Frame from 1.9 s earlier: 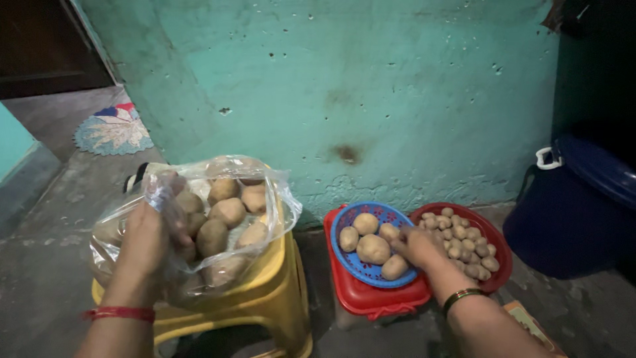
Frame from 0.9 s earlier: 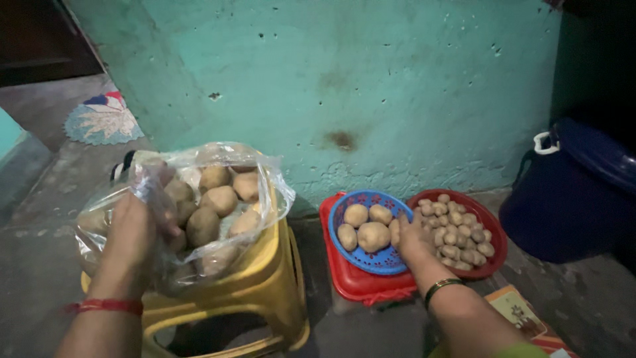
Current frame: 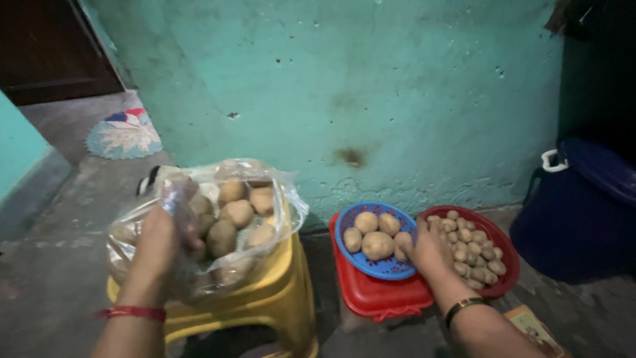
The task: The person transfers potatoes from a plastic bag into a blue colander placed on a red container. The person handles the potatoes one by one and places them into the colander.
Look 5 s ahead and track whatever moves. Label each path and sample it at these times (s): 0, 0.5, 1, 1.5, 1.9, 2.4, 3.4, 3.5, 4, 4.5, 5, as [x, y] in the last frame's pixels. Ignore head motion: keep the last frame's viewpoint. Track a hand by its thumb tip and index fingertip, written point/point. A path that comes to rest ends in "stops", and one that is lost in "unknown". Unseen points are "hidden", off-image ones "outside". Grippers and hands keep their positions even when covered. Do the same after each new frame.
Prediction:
clear plastic bag of potatoes: [207, 231] [203, 238] [184, 238] [203, 243] [202, 234] [198, 231] [187, 239] [184, 241] [177, 244] [199, 240] [197, 233]
potato: [221, 239] [221, 239] [188, 216] [232, 193] [398, 238] [393, 265] hidden hidden hidden hidden hidden
potato: hidden hidden hidden hidden [213, 222] [213, 222] [213, 222] [213, 222] [194, 212] [248, 181] [390, 256]
left hand: [173, 185]/[196, 190] [106, 192]/[148, 173] [47, 192]/[106, 175] [127, 187]/[163, 183] [170, 201]/[176, 180] [160, 193]/[176, 184] [75, 193]/[124, 172] [64, 193]/[119, 173] [50, 187]/[116, 175] [75, 189]/[139, 180] [124, 184]/[173, 186]
right hand: [400, 244]/[418, 219] [257, 196]/[246, 189] [184, 219]/[174, 200] [225, 204]/[224, 184] [391, 247]/[388, 228] [402, 264]/[400, 260] [239, 197]/[219, 194] [239, 194]/[218, 189] [197, 222]/[201, 197] [251, 197]/[255, 167] [388, 259]/[394, 241]

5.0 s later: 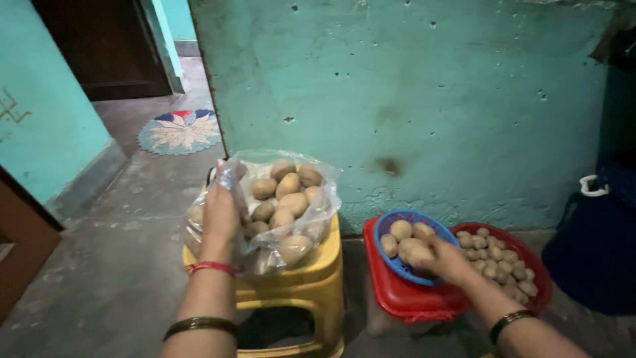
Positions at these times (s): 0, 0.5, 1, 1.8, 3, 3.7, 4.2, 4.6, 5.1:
potato: [421, 258] [402, 263] stops
potato: [293, 205] [293, 205] [293, 205] [291, 203] [403, 250] stops
left hand: [220, 165]/[248, 172] [225, 166]/[245, 170] [227, 165]/[246, 172] [216, 164]/[243, 162] [229, 165]/[251, 169] [229, 167]/[252, 171] [227, 172]/[248, 168] [208, 167]/[235, 165] [203, 162]/[223, 154]
right hand: [419, 262]/[425, 245] [417, 266]/[411, 263] [387, 211]/[383, 207] [301, 216]/[286, 192] [407, 257]/[409, 244] [416, 248]/[416, 244] [345, 192]/[342, 189] [297, 186]/[287, 171] [295, 196]/[289, 175]

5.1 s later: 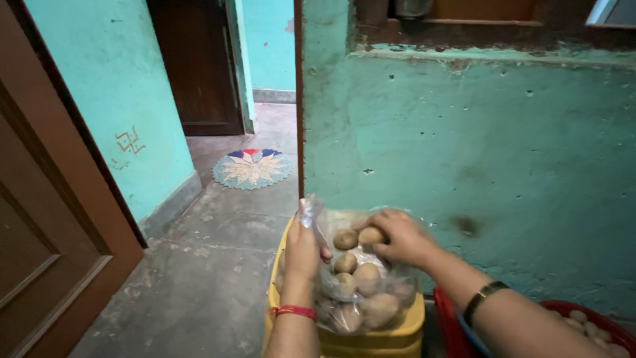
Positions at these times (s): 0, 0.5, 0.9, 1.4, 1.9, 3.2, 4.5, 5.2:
potato: [372, 238] [495, 265] [486, 298] [469, 301] stops
large potato: [381, 309] [381, 309] [381, 309] [381, 309] [381, 309] [378, 298] [514, 347] [509, 357]
left hand: [304, 207]/[317, 199] [312, 227]/[313, 211] [313, 231]/[314, 209] [318, 219]/[325, 213] [309, 221]/[312, 222] [283, 208]/[308, 198] [302, 211]/[320, 206] [302, 209]/[323, 210]
right hand: [375, 248]/[371, 226] [495, 269]/[497, 259] [486, 299]/[489, 294] [487, 307]/[483, 297] [481, 287]/[475, 278] [385, 310]/[378, 283] [517, 348]/[510, 336] [494, 301]/[491, 291]

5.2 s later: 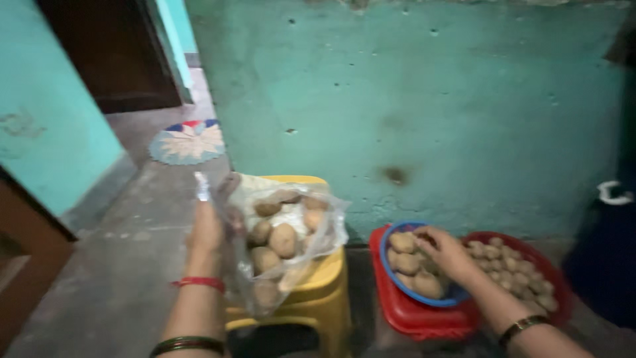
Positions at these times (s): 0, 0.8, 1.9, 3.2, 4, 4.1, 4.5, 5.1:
clear plastic bag of potatoes: [272, 241] [258, 222] [234, 232] [266, 233] [265, 231] [268, 232] [275, 234] [262, 238]
potato: hidden hidden [222, 208] [452, 260] [447, 278] [445, 283] stops
potato: hidden hidden hidden [284, 202] [284, 202] [284, 202] [284, 202] [318, 202]
left hand: [197, 180]/[233, 179] [166, 174]/[200, 154] [115, 175]/[162, 153] [219, 158]/[224, 147] [221, 161]/[229, 149] [218, 162]/[229, 149] [218, 164]/[228, 150] [234, 161]/[247, 147]
right hand: [416, 242]/[414, 232] [277, 193]/[277, 190] [240, 223]/[231, 203] [446, 260]/[446, 250] [442, 277]/[451, 269] [441, 259]/[450, 254] [352, 215]/[340, 207] [327, 207]/[316, 196]

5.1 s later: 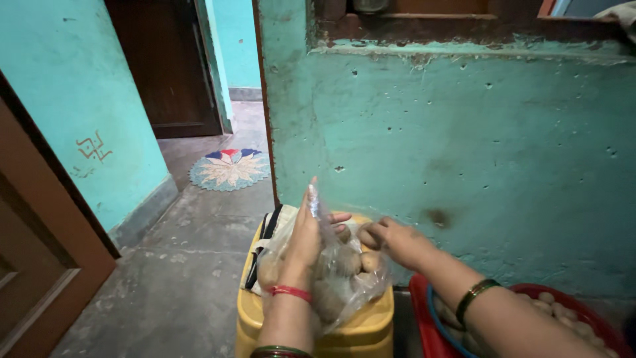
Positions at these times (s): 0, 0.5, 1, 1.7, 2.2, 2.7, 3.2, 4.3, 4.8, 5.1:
potato: [371, 236] [370, 235] [394, 243] [433, 266] [472, 267] [488, 294] [476, 311] [471, 287] stops
left hand: [309, 190]/[314, 178] [310, 194]/[314, 180] [318, 192]/[319, 180] [324, 199]/[322, 190] stops
right hand: [380, 241]/[368, 229] [371, 247]/[368, 222] [396, 257]/[393, 229] [437, 267]/[427, 252] [472, 269]/[463, 265] [478, 298]/[486, 287] [469, 312]/[469, 301] [472, 290]/[474, 280] [473, 291]/[475, 284] [488, 280]/[485, 273]

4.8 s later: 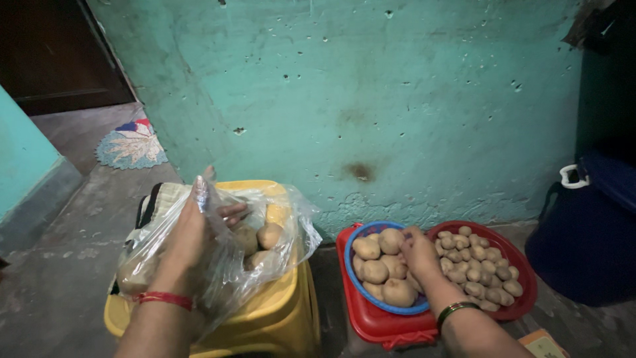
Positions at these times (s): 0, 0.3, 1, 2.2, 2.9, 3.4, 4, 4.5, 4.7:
clear plastic bag of potatoes: [223, 249] [221, 249] [221, 256] [224, 251] [223, 250] [228, 252] [217, 271] [219, 265] [228, 260]
potato: [270, 236] [270, 236] [270, 236] [427, 248] [414, 250] [414, 254] [414, 254] [414, 254] hidden
potato: [262, 262] [262, 262] [262, 262] hidden hidden hidden [273, 268] [298, 234] [356, 211]
left hand: [198, 179]/[212, 169] [194, 179]/[209, 168] [160, 174]/[196, 160] [210, 179]/[214, 164] [215, 182]/[220, 167] [208, 181]/[216, 168] [157, 177]/[188, 158] [182, 179]/[204, 162] [194, 179]/[210, 164]
right hand: [401, 244]/[403, 237] [414, 231]/[412, 224] [273, 221]/[264, 212] [422, 239]/[423, 233] [416, 251]/[413, 234] [416, 214]/[417, 202] [268, 258]/[277, 244] [293, 250]/[295, 230] [354, 226]/[358, 206]

